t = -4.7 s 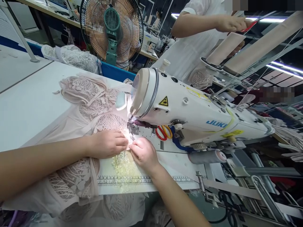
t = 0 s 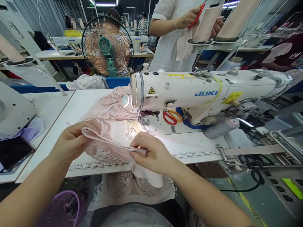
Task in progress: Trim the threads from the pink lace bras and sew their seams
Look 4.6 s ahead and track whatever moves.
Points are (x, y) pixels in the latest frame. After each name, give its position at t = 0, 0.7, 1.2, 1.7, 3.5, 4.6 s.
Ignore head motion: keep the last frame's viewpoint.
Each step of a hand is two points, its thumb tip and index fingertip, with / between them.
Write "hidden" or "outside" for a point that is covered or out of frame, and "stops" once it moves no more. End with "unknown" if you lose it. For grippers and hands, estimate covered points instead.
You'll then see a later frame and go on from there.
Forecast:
pink lace bra: (111, 148) (109, 168) (108, 140) (114, 160) hidden (55, 103)
left hand: (95, 134)/(97, 135) (102, 139)/(107, 134) (83, 149)/(90, 151) (94, 192)/(94, 187) (46, 215)/(50, 201) (50, 141)/(66, 133)
right hand: (134, 153)/(131, 153) (138, 149)/(143, 152) (137, 148)/(131, 149) (132, 180)/(127, 177) outside (104, 129)/(109, 132)

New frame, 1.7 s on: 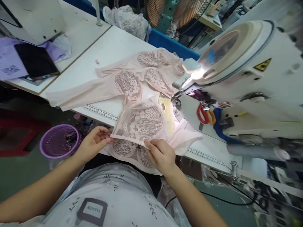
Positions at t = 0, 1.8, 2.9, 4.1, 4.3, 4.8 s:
pink lace bra: (144, 121) hidden hidden (142, 102) stops
left hand: (112, 138)/(110, 134) (116, 144)/(119, 129) (111, 48)/(125, 53) (128, 125)/(138, 123) stops
right hand: (148, 146)/(144, 141) (176, 200)/(185, 199) (207, 71)/(189, 83) (148, 128)/(142, 127) (148, 128)/(142, 127) (147, 129)/(140, 125)

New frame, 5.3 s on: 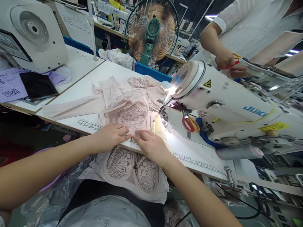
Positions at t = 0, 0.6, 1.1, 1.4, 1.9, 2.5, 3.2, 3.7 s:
left hand: (121, 138)/(131, 137) (104, 125)/(104, 128) (104, 125)/(103, 128) (104, 126)/(104, 128) stops

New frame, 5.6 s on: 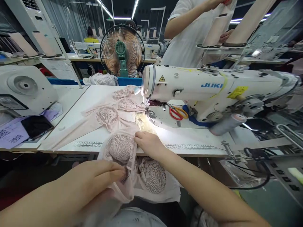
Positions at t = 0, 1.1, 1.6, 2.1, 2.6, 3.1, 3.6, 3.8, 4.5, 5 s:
pink lace bra: (121, 158) (122, 162) (152, 169) (152, 170) (145, 171) (143, 171) (140, 169) stops
small flat grey tool: (178, 124) (178, 124) (178, 124) (179, 123) (168, 128) (139, 147) (122, 131) (121, 133) (125, 135) (123, 133)
right hand: (139, 141)/(137, 143) (135, 172)/(132, 177) (177, 163)/(175, 165) (178, 121)/(180, 122) (166, 130)/(167, 133) (141, 148)/(143, 150) (124, 133)/(121, 131) (123, 133)/(121, 132) (128, 137)/(127, 136) (125, 135)/(124, 136)

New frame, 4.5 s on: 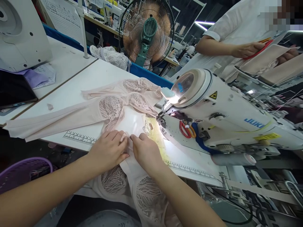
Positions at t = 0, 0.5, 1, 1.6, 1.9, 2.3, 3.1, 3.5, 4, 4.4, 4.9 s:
pink lace bra: (144, 189) (144, 190) (144, 190) (147, 193) (147, 193) (149, 194) (148, 194) (142, 191) (138, 190) stops
small flat grey tool: (130, 137) (129, 135) (132, 140) (138, 144) (132, 140) (133, 141) (142, 149) (148, 163) (131, 143) (128, 141) (135, 148)
left hand: (126, 152)/(127, 139) (126, 155)/(128, 142) (127, 158)/(130, 143) (125, 164)/(129, 144) (125, 166)/(132, 146) (126, 166)/(132, 146) (125, 165)/(132, 146) (122, 150)/(119, 140) (119, 166)/(130, 151) stops
right hand: (136, 143)/(132, 140) (132, 139)/(130, 139) (137, 146)/(134, 143) (141, 147)/(137, 146) (136, 143)/(132, 140) (138, 146)/(134, 146) (148, 153)/(144, 155) (149, 165)/(144, 166) (135, 146)/(131, 146) (132, 145)/(127, 142) (140, 153)/(136, 156)

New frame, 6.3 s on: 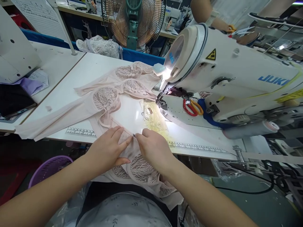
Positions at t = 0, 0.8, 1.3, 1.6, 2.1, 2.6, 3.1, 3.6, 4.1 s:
pink lace bra: (141, 170) (139, 167) (138, 165) (137, 165) (135, 161) (133, 162) (133, 163) (133, 161) (136, 161)
small flat grey tool: (134, 136) (135, 134) (127, 129) (133, 132) (140, 138) (127, 128) (130, 131) (128, 128) (133, 131)
left hand: (127, 160)/(130, 137) (128, 157)/(131, 135) (128, 160)/(133, 134) (127, 160)/(133, 136) (120, 145)/(124, 131) (122, 146)/(129, 135) stops
right hand: (143, 141)/(140, 144) (139, 136)/(137, 140) (132, 132)/(129, 131) (142, 137)/(138, 139) (145, 139)/(146, 145) (132, 131)/(130, 133) (139, 135)/(136, 139) (135, 132)/(132, 135) (141, 136)/(136, 135)

